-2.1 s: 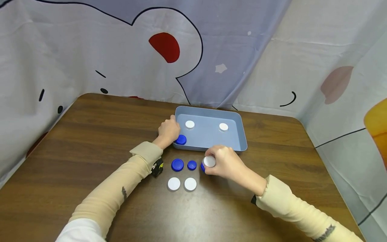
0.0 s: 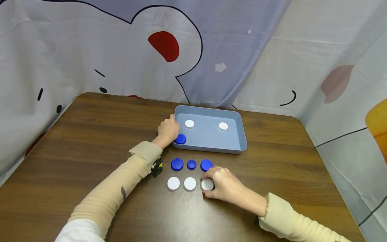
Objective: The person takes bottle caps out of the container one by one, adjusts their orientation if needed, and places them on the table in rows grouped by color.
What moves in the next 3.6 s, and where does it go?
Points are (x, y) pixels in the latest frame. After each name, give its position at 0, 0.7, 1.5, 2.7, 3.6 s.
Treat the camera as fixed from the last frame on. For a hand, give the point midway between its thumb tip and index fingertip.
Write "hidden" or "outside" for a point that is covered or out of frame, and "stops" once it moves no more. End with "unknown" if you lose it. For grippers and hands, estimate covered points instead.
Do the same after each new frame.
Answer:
right hand: (202, 184) (202, 184) (202, 184) (200, 162) (195, 143)

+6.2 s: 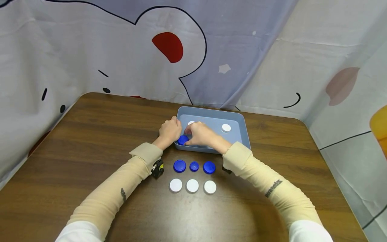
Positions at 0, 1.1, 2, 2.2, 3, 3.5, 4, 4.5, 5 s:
blue bottle cap: (183, 141) (184, 141) (185, 140) (186, 139) (191, 136) (196, 134) (204, 136) (216, 143) (225, 155)
right hand: (183, 139) (182, 140) (183, 140) (183, 140) (187, 137) (193, 135) (200, 137) (212, 144) (221, 156)

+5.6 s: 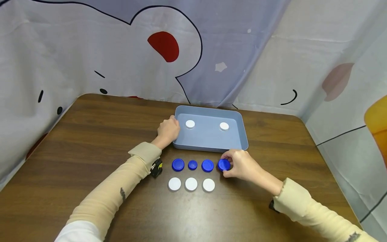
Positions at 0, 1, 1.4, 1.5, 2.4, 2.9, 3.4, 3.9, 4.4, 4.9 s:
right hand: (221, 166) (221, 167) (221, 167) (221, 167) (223, 157) (229, 139) (226, 124) (224, 119) (220, 121) unknown

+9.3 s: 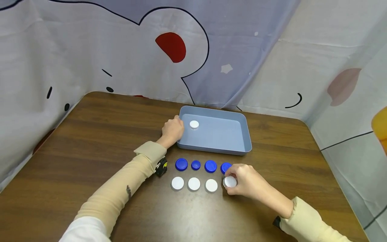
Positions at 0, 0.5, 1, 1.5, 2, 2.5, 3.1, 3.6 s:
right hand: (226, 182) (225, 188) (224, 188) (223, 188) (222, 187) (225, 179) (232, 161) unknown

